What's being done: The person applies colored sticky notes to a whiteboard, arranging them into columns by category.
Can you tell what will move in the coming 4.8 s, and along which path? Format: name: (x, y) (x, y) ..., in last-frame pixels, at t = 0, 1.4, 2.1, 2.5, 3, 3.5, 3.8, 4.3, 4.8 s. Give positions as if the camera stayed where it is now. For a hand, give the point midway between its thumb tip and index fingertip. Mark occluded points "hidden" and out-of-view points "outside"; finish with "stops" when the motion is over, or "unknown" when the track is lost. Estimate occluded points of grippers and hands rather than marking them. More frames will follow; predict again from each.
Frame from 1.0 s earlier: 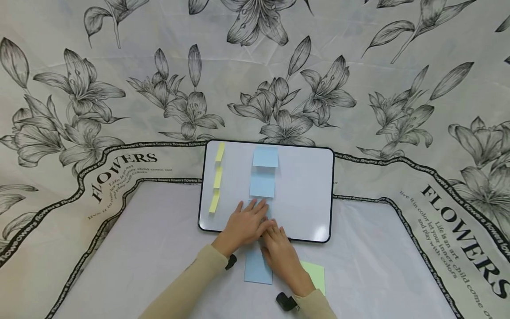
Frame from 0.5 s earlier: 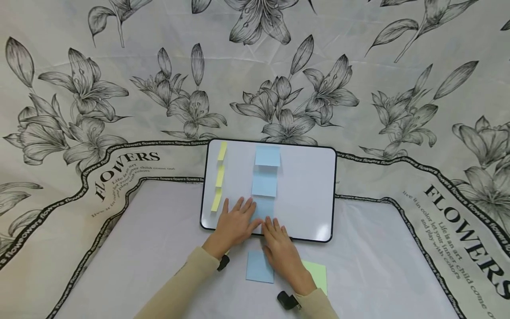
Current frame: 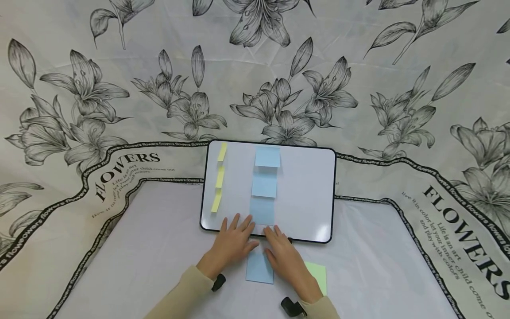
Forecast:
left hand: (264, 232) (269, 270) (283, 282) (284, 287) (286, 289) (293, 292) (292, 293) (291, 293) (296, 293)
right hand: (273, 239) (312, 267) (323, 279) (319, 280) (321, 281) (323, 279) (321, 284) stops

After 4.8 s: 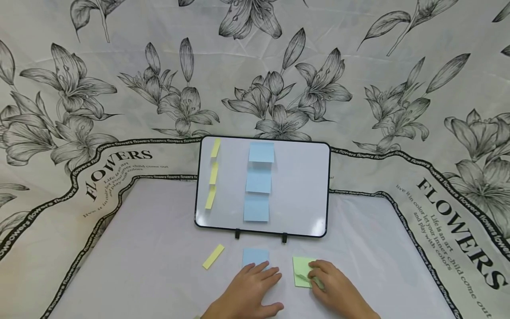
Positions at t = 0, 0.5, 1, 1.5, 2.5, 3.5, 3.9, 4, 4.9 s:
light green sticky note: (304, 269) (304, 265) (304, 262) (303, 262) (303, 253) (311, 170) (307, 154) stops
left hand: (291, 288) (298, 294) (307, 297) stops
right hand: (319, 278) (318, 272) (318, 266) (319, 264) (317, 246) (331, 172) (328, 155) (327, 154) (322, 157)

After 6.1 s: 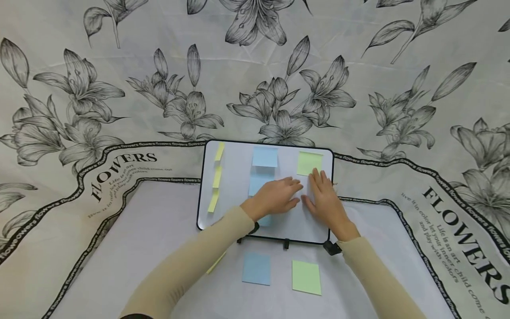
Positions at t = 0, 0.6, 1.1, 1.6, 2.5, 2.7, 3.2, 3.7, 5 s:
left hand: (309, 194) (331, 175) (330, 168) (318, 166) (296, 213) (287, 222) (263, 242) (256, 259) (263, 272)
right hand: (314, 184) (307, 198) (308, 200) unknown

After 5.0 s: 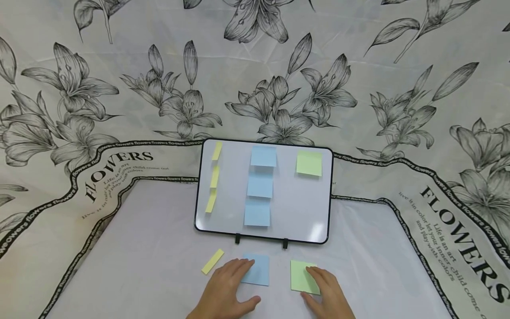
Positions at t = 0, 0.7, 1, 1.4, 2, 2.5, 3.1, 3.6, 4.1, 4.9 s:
light green sticky note: (303, 276) (302, 272) (302, 271) (302, 269) (301, 268) (302, 267) (302, 265) (302, 263) (303, 260) (304, 250)
left hand: (265, 278) (266, 277) (269, 277) (279, 280) (303, 298) (314, 304) (313, 302) (311, 299) stops
right hand: (312, 280) (313, 277) (315, 280) (317, 276) (318, 270) (318, 269) (318, 266) (318, 262) (318, 257) (320, 238)

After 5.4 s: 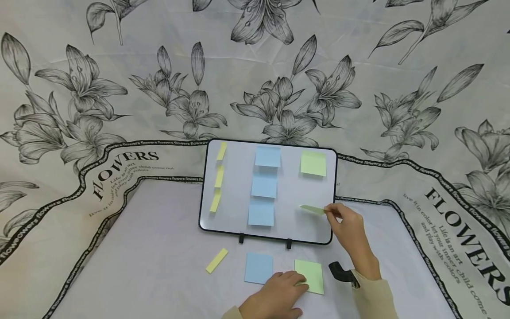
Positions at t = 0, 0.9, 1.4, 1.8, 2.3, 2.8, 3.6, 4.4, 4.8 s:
light green sticky note: (313, 210) (312, 185) (311, 185) (310, 187) stops
left hand: (312, 298) (312, 298) (312, 298) (312, 298) (311, 298) (310, 296) (312, 224) (332, 196) (331, 193)
right hand: (334, 209) (333, 189) (332, 188) (329, 193) (321, 201) (318, 210) (315, 222) stops

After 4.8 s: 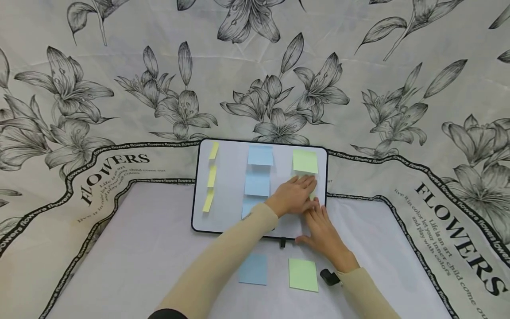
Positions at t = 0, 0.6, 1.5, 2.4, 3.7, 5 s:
left hand: (323, 191) (308, 188) (279, 231) (250, 252) (241, 279) (265, 280)
right hand: (307, 222) (306, 220) (318, 232) (324, 256) (297, 282) (307, 272)

